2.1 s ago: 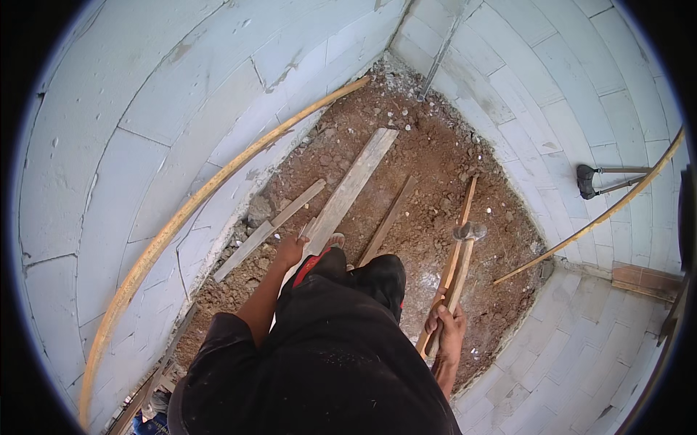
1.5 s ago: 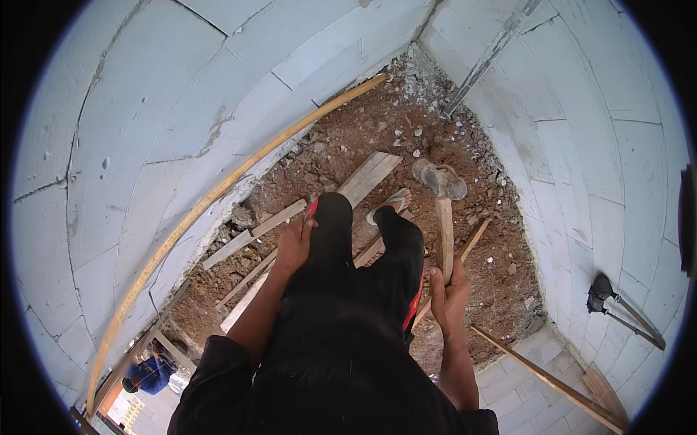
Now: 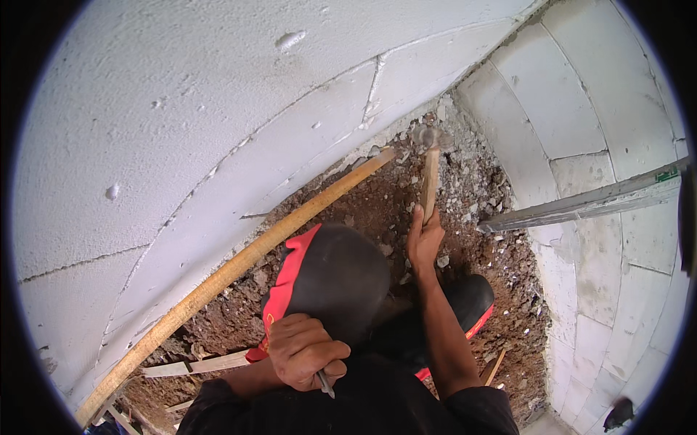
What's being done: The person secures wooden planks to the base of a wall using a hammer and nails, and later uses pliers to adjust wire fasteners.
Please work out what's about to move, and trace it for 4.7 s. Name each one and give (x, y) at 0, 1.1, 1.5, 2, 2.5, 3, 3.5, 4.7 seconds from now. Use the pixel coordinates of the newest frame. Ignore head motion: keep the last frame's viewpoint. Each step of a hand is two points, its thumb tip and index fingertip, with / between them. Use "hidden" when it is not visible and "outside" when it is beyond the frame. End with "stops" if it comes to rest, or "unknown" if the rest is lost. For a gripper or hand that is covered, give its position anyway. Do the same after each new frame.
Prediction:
wooden-handled hammer: (430, 179) (471, 183) (482, 187) stops
metal nails: (325, 383) (264, 366) (290, 376) (283, 370) (282, 366) (285, 374) (283, 378) (282, 369)
left hand: (355, 356)/(345, 347) (283, 344)/(282, 348) (305, 345)/(299, 352) (301, 342)/(295, 349) (302, 337)/(296, 344) (301, 341)/(297, 348) (299, 345)/(294, 351) (296, 336)/(293, 344)
right hand: (416, 207)/(419, 211) (468, 196)/(482, 195) (367, 161)/(395, 138) (366, 166)/(387, 140) (396, 154)/(405, 150) (376, 159)/(385, 152) (375, 151)/(380, 149) (367, 155)/(378, 150)

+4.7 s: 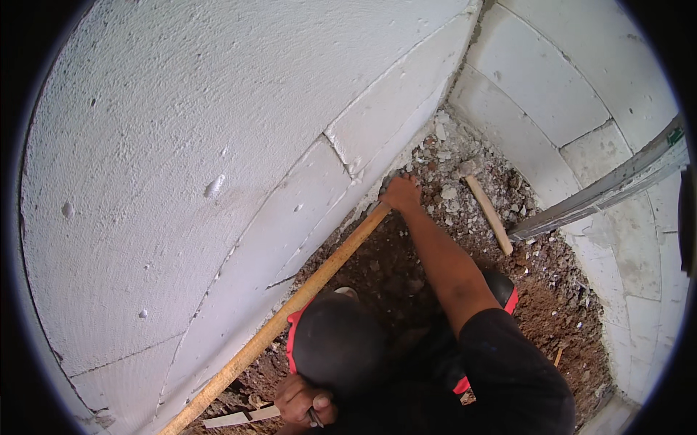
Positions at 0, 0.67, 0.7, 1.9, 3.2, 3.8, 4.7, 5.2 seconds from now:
wooden-handled hammer: (487, 211) (487, 211) (487, 211) (385, 230) (437, 242) (398, 255) (405, 263) (441, 229)
long yellowish wooden plank: (278, 322) (278, 322) (278, 322) (278, 322) (278, 322) (270, 326) (251, 345) (195, 400)
left hand: (324, 389)/(325, 395) (328, 392)/(326, 399) (329, 392)/(327, 398) (339, 391)/(335, 397) (279, 339)/(288, 311) (267, 336)/(288, 309) (268, 334)/(289, 306) (285, 322)/(298, 318)
right hand: (378, 197)/(388, 189) (434, 205)/(445, 186) (445, 205)/(458, 186) (396, 231)/(394, 246) (428, 246)/(424, 258) (395, 263)/(391, 278) (406, 254)/(397, 269) (429, 243)/(435, 244)

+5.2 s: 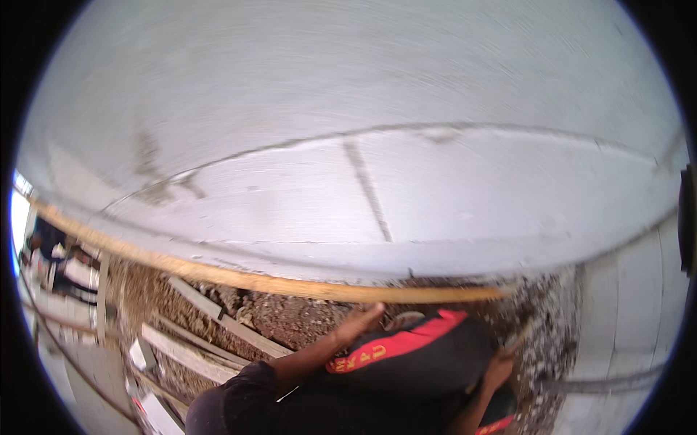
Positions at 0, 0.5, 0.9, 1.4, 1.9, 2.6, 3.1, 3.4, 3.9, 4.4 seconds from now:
long yellowish wooden plank: (251, 282) (130, 268) (136, 268) (416, 301) hidden hidden hidden hidden hidden hidden
left hand: (380, 305)/(384, 310) (408, 309)/(406, 291) (403, 319)/(404, 300) (428, 295)/(427, 289) (500, 312)/(502, 307) (509, 291)/(503, 287) (293, 378)/(300, 378) outside outside outside
right hand: (500, 344)/(502, 349) (496, 289)/(500, 286) (497, 295)/(500, 292) (483, 293)/(482, 288) (622, 367)/(625, 357) unknown

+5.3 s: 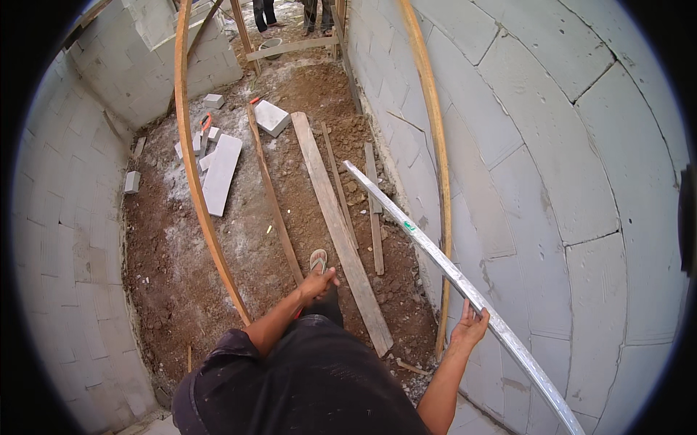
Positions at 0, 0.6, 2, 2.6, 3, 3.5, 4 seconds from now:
long silver metal bar: (470, 294) (377, 172) (279, 21) (280, 27) (292, 31) stops
left hand: (330, 267)/(336, 283) (371, 156)/(369, 175) (287, 31)/(284, 40) (269, 19)/(273, 30) (276, 93)/(269, 106) (318, 108)/(308, 119) (376, 197)/(359, 194)
right hand: (486, 308)/(481, 303) (381, 193)/(381, 198) (287, 63)/(300, 70) (285, 47)/(304, 42) (313, 123)/(320, 135) (292, 222)/(296, 232) (269, 293)/(270, 298)

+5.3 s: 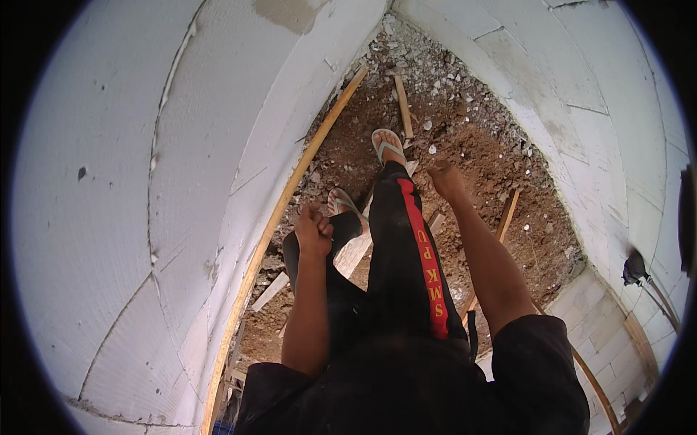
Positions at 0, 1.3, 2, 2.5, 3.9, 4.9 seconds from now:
wooden-handled hammer: (403, 103) (451, 125) (444, 132) stops
long yellowish wooden plank: (259, 256) (295, 182) (294, 182) (298, 171) stops
left hand: (300, 204)/(318, 209) (308, 142)/(314, 144) (310, 140)/(317, 143) (311, 138)/(315, 134) stops
right hand: (428, 169)/(437, 164) (447, 137)/(458, 135) (378, 83)/(377, 78) (371, 81)/(367, 71) (362, 90)/(358, 83) (421, 85)/(424, 75)

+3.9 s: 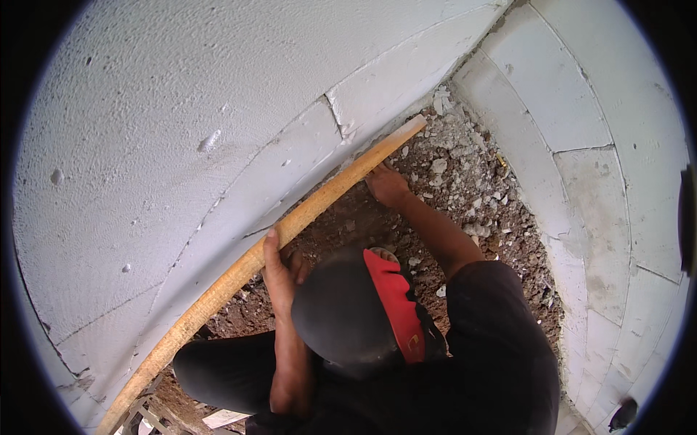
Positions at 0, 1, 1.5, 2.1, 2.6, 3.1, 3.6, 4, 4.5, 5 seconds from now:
left hand: (269, 233)/(277, 234) (263, 238)/(278, 236) (264, 232)/(277, 232) (264, 235)/(278, 236) (270, 236)/(281, 231) (268, 241)/(275, 244) (258, 241)/(269, 242) (263, 236)/(279, 242) (262, 239)/(278, 240) (267, 243)/(301, 235)
right hand: (371, 181)/(369, 169) (454, 198)/(460, 184) (422, 158)/(414, 146) (481, 220)/(476, 204) (373, 173)/(390, 154) (382, 159)/(393, 145) (338, 230)/(336, 218) (390, 183)/(395, 166) (424, 196)/(431, 179) (423, 280)/(429, 269)

